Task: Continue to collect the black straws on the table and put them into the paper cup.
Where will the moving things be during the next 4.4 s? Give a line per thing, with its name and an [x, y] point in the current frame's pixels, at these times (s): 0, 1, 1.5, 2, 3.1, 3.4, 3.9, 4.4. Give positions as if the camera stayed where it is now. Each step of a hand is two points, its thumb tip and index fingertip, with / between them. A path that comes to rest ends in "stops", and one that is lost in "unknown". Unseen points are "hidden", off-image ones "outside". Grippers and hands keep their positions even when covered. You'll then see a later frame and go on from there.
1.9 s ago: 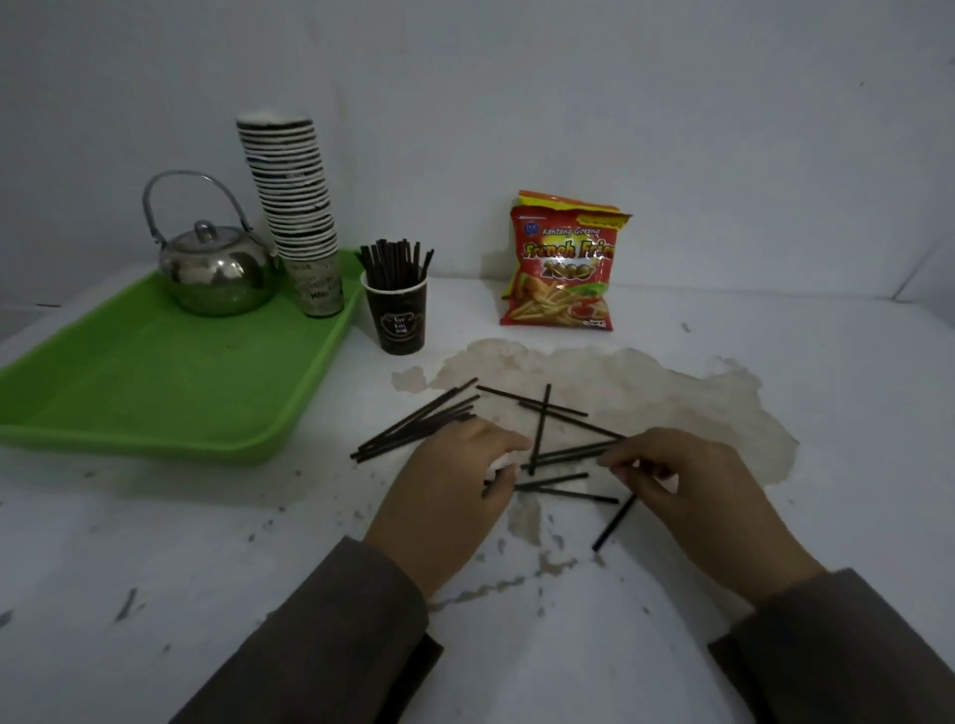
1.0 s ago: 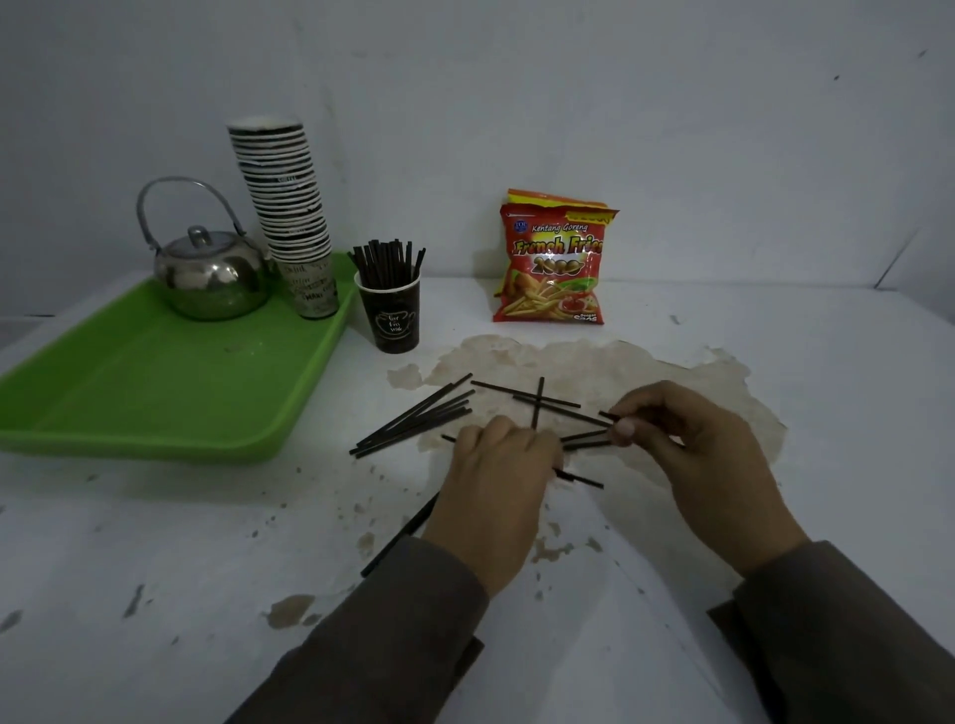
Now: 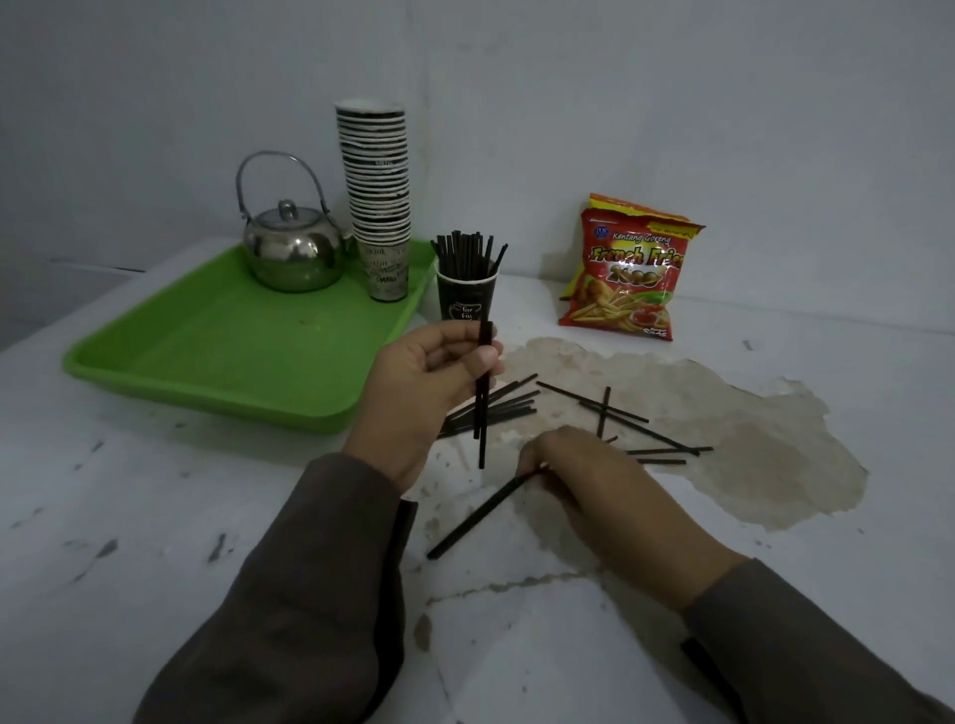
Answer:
bunch of black straws: [483, 391] [437, 197] [446, 222] hidden hidden hidden hidden hidden
bunch of black straws: [515, 406] [500, 195] [505, 214] [497, 251] hidden hidden hidden hidden
bunch of black straws: [480, 512] [480, 512] [480, 512] [480, 512] [540, 476] [487, 493] [534, 427] [489, 189]
bunch of black straws: [646, 455] hidden hidden hidden [634, 465] [633, 464] [629, 414] [562, 165]
left hand: [492, 353]/[498, 328] [451, 201]/[428, 138] [458, 231]/[447, 175] [439, 244]/[444, 199] [544, 454]/[537, 457] [545, 455]/[540, 455] [550, 421]/[555, 415] [474, 170]/[460, 120]
right hand: [533, 467]/[516, 479] [505, 197]/[527, 160] [506, 216]/[528, 188] [508, 217]/[517, 185] [603, 458]/[576, 427] [603, 488]/[587, 471] [619, 391]/[627, 350] [575, 158]/[632, 85]

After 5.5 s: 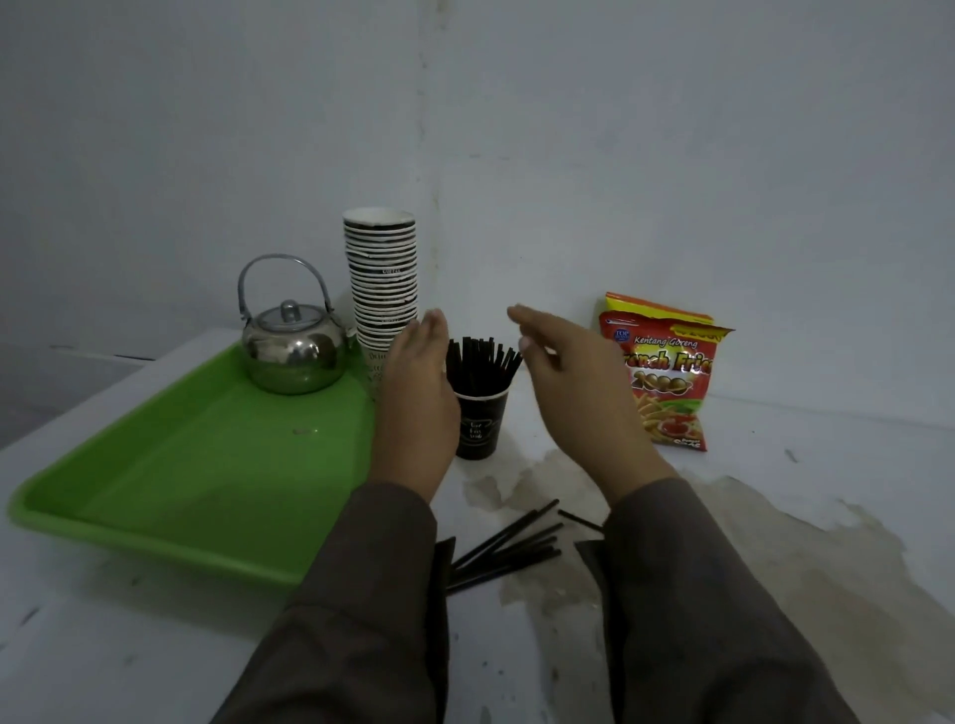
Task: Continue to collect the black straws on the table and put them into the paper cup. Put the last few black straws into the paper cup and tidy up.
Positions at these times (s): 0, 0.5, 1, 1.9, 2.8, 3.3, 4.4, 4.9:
bunch of black straws: [585, 522] [585, 522] [653, 564] [635, 552] [659, 528] [652, 531] [571, 297] [515, 310]
bunch of black straws: [504, 552] [502, 562] [500, 571] [502, 557] [499, 557] [491, 562] [448, 287] [442, 319]
left hand: [426, 363]/[433, 304] [572, 520]/[597, 486] [553, 552]/[566, 527] [539, 542]/[548, 515] [529, 548]/[555, 517] [542, 544]/[544, 540] [415, 259]/[426, 242] [435, 297]/[407, 246]
right hand: [524, 335]/[507, 300] [643, 501]/[641, 483] [627, 542]/[659, 527] [651, 542]/[647, 545] [655, 489]/[633, 487] [645, 496]/[611, 477] [560, 299]/[551, 284] [510, 314]/[550, 241]

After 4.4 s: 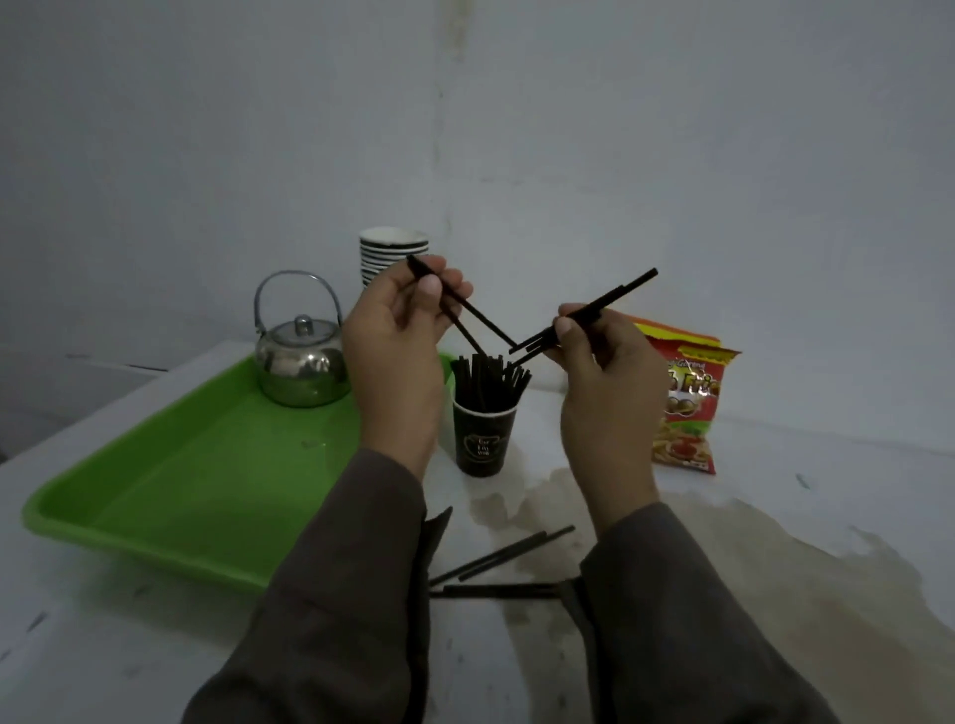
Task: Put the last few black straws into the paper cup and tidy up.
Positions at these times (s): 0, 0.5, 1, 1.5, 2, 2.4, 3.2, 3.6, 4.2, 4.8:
bunch of black straws: [580, 316] [527, 329] [520, 355] hidden hidden hidden hidden hidden hidden hidden
bunch of black straws: [461, 305] [453, 335] [470, 349] hidden hidden hidden hidden hidden hidden hidden
bunch of black straws: [501, 557] [501, 557] [501, 557] [501, 557] [501, 557] [501, 557] [501, 557] [523, 550] [499, 571] [509, 481]
bunch of black straws: [497, 591] [497, 591] [497, 591] [497, 591] [497, 591] [501, 595] [572, 550] [619, 485] [640, 508] [650, 509]
left hand: [430, 277]/[441, 261] [447, 315]/[422, 265] [473, 351]/[483, 328] [474, 306]/[491, 293] [499, 567]/[518, 550] [483, 544]/[494, 530] [466, 511]/[479, 508] [532, 560]/[528, 524] [507, 561]/[524, 545] [495, 490]/[514, 421]
right hand: [570, 318]/[561, 303] [520, 332]/[560, 262] [516, 363]/[539, 298] [554, 317]/[547, 290] [566, 532]/[548, 516] [513, 583]/[501, 569] [566, 549]/[550, 515] [614, 485]/[600, 471] [624, 499]/[650, 474] [631, 502]/[741, 448]

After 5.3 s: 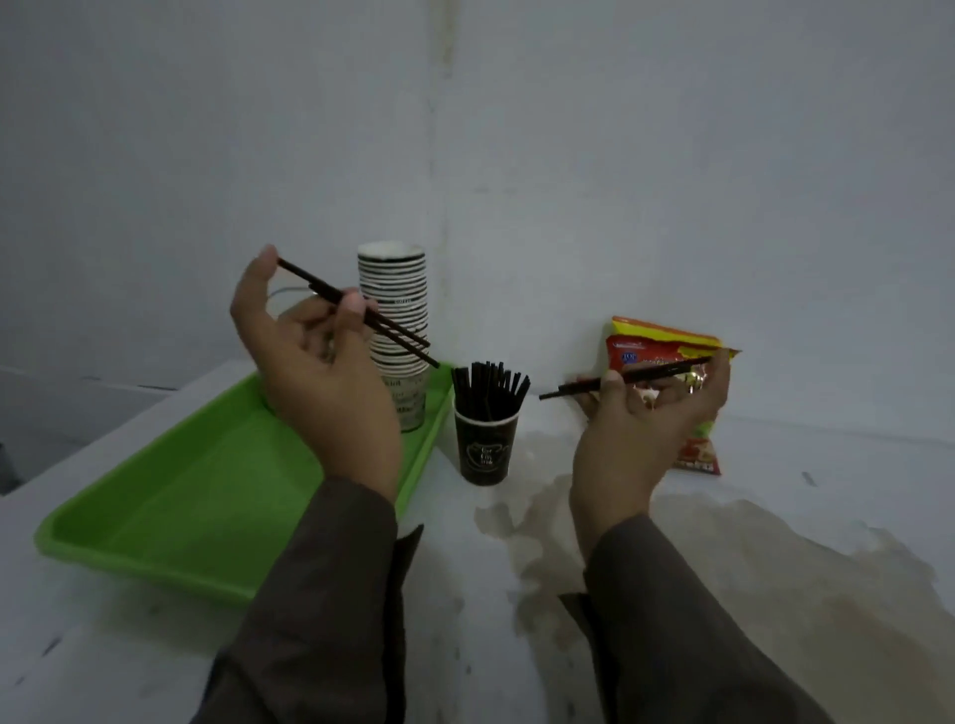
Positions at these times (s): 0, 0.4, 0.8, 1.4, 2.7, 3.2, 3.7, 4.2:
black paper cup: [485, 448] [485, 448] [485, 448] [485, 448] [498, 449] [525, 442] [524, 417] [530, 400]
bunch of black straws: [360, 312] [404, 315] [429, 342] [444, 352] hidden hidden hidden hidden
bunch of black straws: [627, 378] [554, 334] [530, 354] [499, 371] hidden hidden hidden hidden
left hand: [350, 299]/[268, 256] [404, 306]/[350, 275] [432, 334]/[408, 302] [450, 351]/[445, 334] [465, 422]/[478, 402] [513, 441]/[503, 399] [494, 437]/[508, 381] [517, 416]/[512, 379]
right hand: [610, 377]/[717, 344] [542, 342]/[603, 284] [519, 358]/[541, 315] [506, 380]/[496, 366] [492, 448]/[508, 403] [517, 442]/[531, 410] [535, 427]/[547, 386] [546, 408]/[540, 375]

